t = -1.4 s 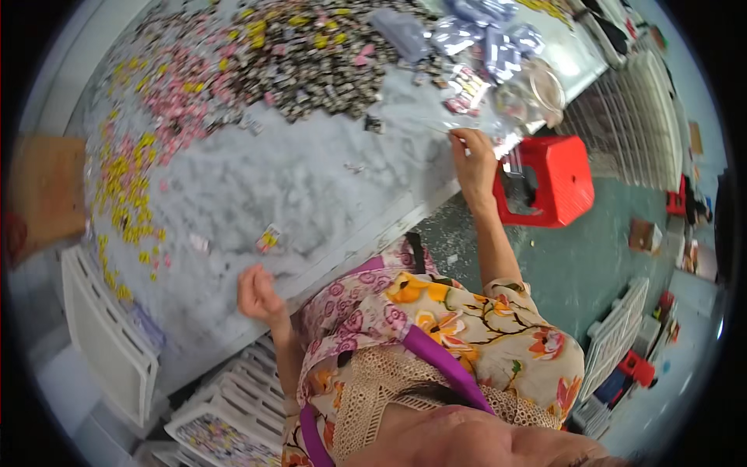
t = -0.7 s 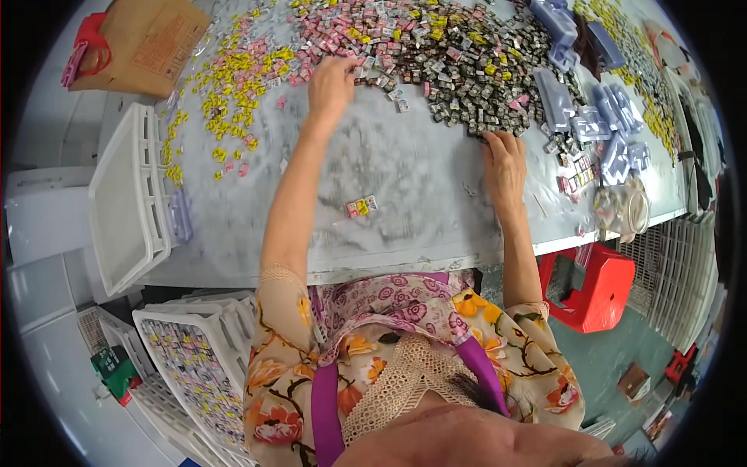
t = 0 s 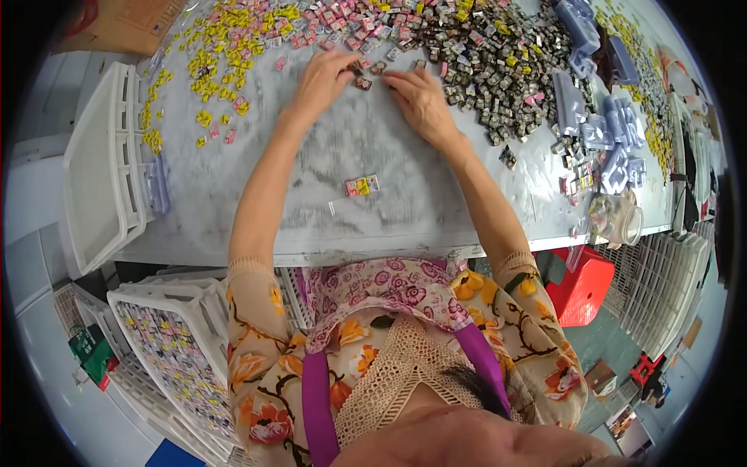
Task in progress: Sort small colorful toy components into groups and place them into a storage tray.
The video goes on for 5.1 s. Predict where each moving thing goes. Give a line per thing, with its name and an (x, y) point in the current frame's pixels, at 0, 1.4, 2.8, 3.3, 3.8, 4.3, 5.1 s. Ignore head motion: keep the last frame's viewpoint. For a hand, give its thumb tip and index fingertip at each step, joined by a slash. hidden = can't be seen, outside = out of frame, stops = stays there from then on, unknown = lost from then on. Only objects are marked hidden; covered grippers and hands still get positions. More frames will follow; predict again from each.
brown toy tile: hidden (361, 87) (361, 87) (361, 87) (358, 103) (355, 118) (353, 134)
black toy tile: hidden (390, 103) (390, 103) (390, 103) (388, 105) (403, 128) (394, 142)
pink toy tile: hidden (346, 120) hidden (364, 135) (350, 129) stops
grey-blue toy tile: hidden hidden hidden (415, 135) hidden hidden (451, 117)
left hand: (352, 71)/(357, 54) (353, 130)/(350, 112) (374, 146)/(376, 123) (369, 143)/(368, 121) (364, 108)/(361, 91) (349, 129)/(357, 110) (359, 145)/(357, 128)
right hand: (396, 92)/(387, 76) (384, 131)/(379, 114) (391, 141)/(387, 119) (417, 142)/(416, 123) (398, 109)/(388, 94) (410, 138)/(400, 118) (387, 152)/(390, 131)

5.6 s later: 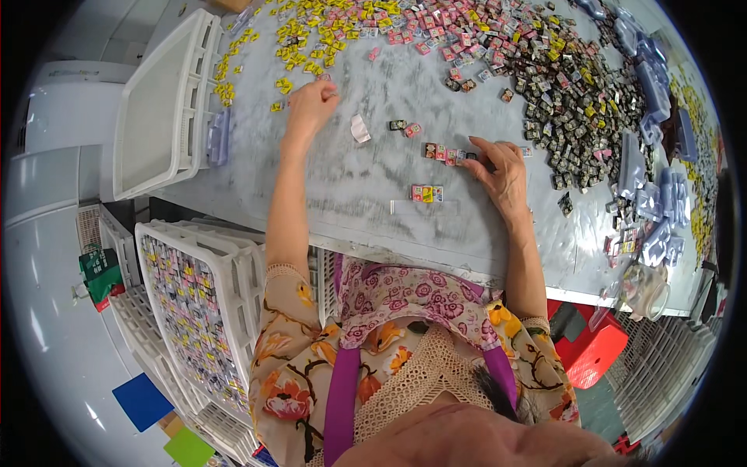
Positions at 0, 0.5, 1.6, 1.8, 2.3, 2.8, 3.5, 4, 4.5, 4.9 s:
yellow toy tile: hidden hidden (398, 133) (395, 139) (398, 144) (410, 146) (413, 149) stops
pink toy tile: (412, 130) (412, 130) (412, 130) (408, 128) (472, 137) hidden hidden hidden (511, 155) (511, 155)
left hand: (332, 93)/(329, 83) (314, 68)/(310, 63) (397, 142)/(396, 125) (395, 145)/(390, 129) (397, 154)/(401, 135) (407, 157)/(412, 135) (429, 166)/(438, 142) (414, 167)/(423, 138) (414, 165)/(419, 136) (384, 127)/(385, 103)
right hand: (466, 165)/(473, 141) (479, 151)/(480, 137) (462, 133)/(459, 120) (417, 128)/(408, 117) (472, 146)/(465, 133) (490, 169)/(491, 153) (484, 179)/(489, 157) (464, 171)/(470, 143) (456, 169)/(461, 145) (454, 168)/(457, 150)

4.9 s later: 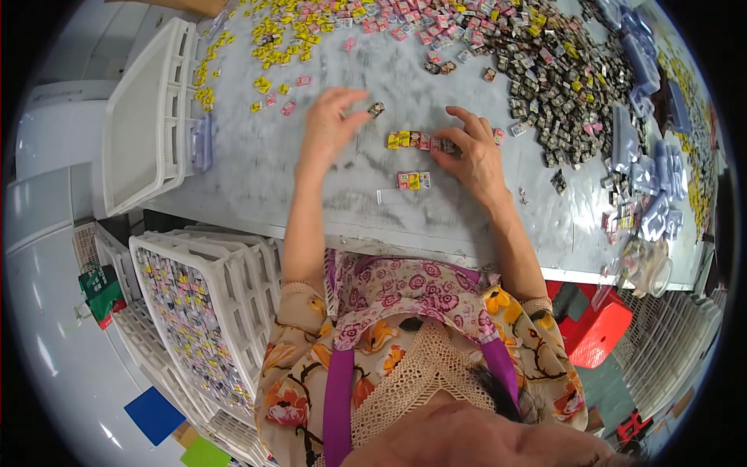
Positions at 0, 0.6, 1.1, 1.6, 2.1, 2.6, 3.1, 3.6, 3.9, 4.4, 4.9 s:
pink toy tile: (437, 144) (445, 77) stops
left hand: (364, 117)/(364, 93) (338, 27)/(335, 16) (339, 29)/(336, 19) (339, 39)/(336, 29) (311, 33)/(314, 24) (309, 23)/(312, 15) (304, 23)/(304, 17) (312, 21)/(317, 12) outside (362, 2)/outside (347, 13)/(348, 2)
right hand: (439, 152)/(441, 134) (490, 96)/(495, 79) (500, 130)/(499, 120) stops

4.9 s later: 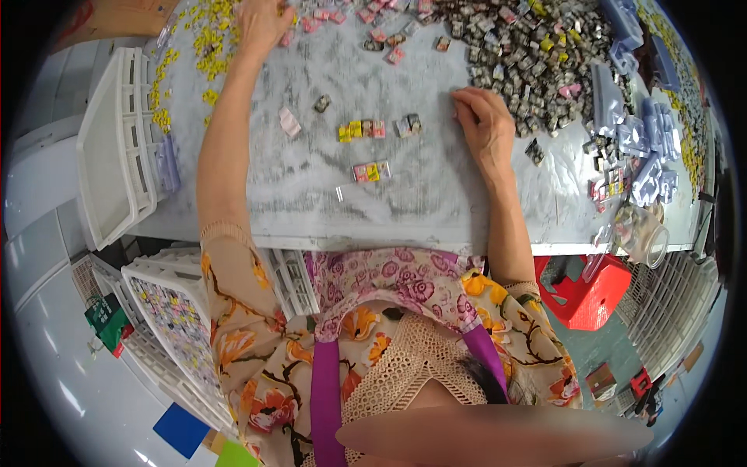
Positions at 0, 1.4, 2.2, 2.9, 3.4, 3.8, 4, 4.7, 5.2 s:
clear plastic blister pack with toy tiles: (372, 177) (372, 177) (372, 177) (372, 177) (372, 177) (372, 177) (374, 177) (380, 173) (383, 156)
yellow toy tile: (356, 130) (356, 130) (356, 132) (356, 134) (357, 134) (360, 142) (357, 180) hidden hidden
brown toy tile: (368, 128) (368, 128) (367, 130) (366, 131) (367, 131) (370, 140) (365, 176) (367, 188) hidden
pink toy tile: (379, 130) (379, 130) (379, 130) (379, 130) (379, 128) (383, 136) (378, 171) (380, 184) hidden
orange-pink toy tile: hidden hidden (393, 132) (389, 129) (391, 126) (396, 134) (392, 167) (393, 180) hidden
left hand: (292, 7)/outside outside (388, 140)/(394, 122) (357, 147)/(359, 117) (364, 140)/(365, 118) (366, 146)/(367, 127) (362, 181)/(364, 160) (365, 194)/(363, 179) (373, 175)/(365, 160)
right hand: (462, 107)/(460, 96) (459, 104)/(457, 95) (421, 141)/(415, 114) (417, 139)/(410, 113) (409, 134)/(405, 115) (410, 144)/(404, 124) (409, 176)/(402, 155) (408, 189)/(404, 176) (411, 166)/(407, 151)

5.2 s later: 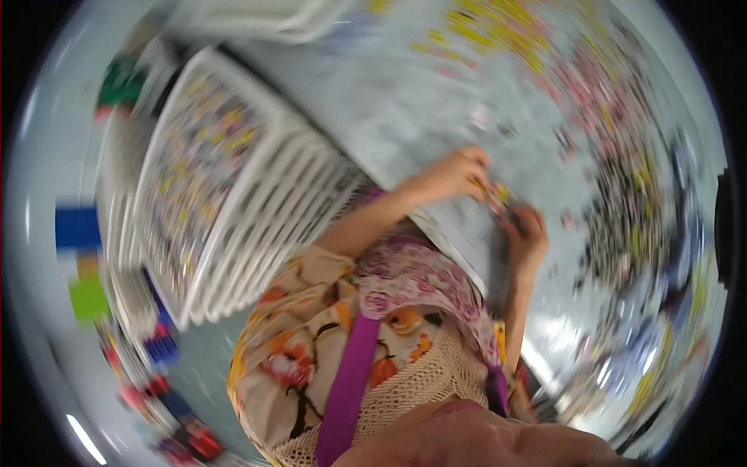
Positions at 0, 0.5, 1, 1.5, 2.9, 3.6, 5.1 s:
clear plastic blister pack with toy tiles: (498, 198) (517, 189) (517, 182) (509, 201) (482, 202) stops
left hand: (480, 203)/(484, 189) (509, 202)/(509, 185) (512, 194)/(506, 177) (491, 202)/(486, 194) (467, 209)/(478, 203) (469, 204)/(480, 202) (466, 201)/(488, 184)
right hand: (504, 223)/(513, 211) (513, 211)/(536, 189) (504, 210)/(520, 182) (500, 214)/(519, 201) (495, 226)/(506, 215) (495, 225)/(504, 215) (484, 237)/(507, 217)

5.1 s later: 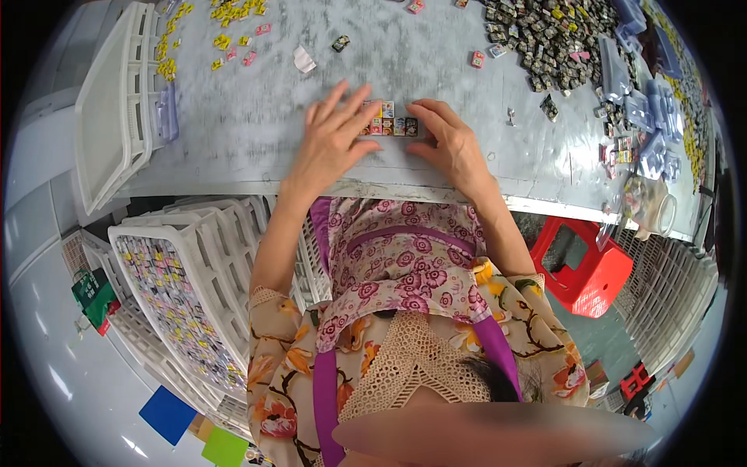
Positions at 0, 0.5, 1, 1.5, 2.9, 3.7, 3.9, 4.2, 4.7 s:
clear plastic blister pack with toy tiles: (383, 119) (372, 122) (380, 135) (353, 150) (127, 258) (137, 257) (135, 251) (132, 240) hidden
yellow toy tile: hidden (350, 128) (360, 144) (337, 159) hidden hidden hidden hidden hidden
yellow toy tile: hidden (338, 129) (349, 148) (334, 166) hidden hidden hidden hidden hidden
brown toy tile: hidden (361, 128) (372, 144) (349, 159) hidden hidden hidden hidden hidden
pink toy tile: (376, 126) (373, 129) (383, 143) (360, 156) hidden hidden hidden hidden hidden
grey-blue toy tile: (399, 126) (397, 130) (406, 141) (382, 150) hidden hidden hidden hidden hidden
black toy tile: (411, 126) (407, 131) (417, 140) (394, 147) hidden hidden hidden hidden hidden
orange-pink toy tile: (388, 126) (385, 129) (394, 142) (370, 152) hidden hidden hidden hidden hidden
left hand: (364, 133)/(364, 101) (327, 142)/(313, 112) (340, 139)/(338, 120) (317, 163)/(333, 142) (124, 274)/(124, 268) (130, 262)/(129, 263) (118, 252)/(113, 248) (120, 243)/(114, 241) (138, 251)/(132, 243)
right hand: (412, 146)/(413, 109) (409, 149)/(400, 112) (414, 157)/(409, 121) (400, 159)/(386, 121) (348, 130)/(339, 120) (352, 132)/(343, 126) (343, 140)/(333, 136) (352, 138)/(343, 134) (353, 138)/(343, 132)

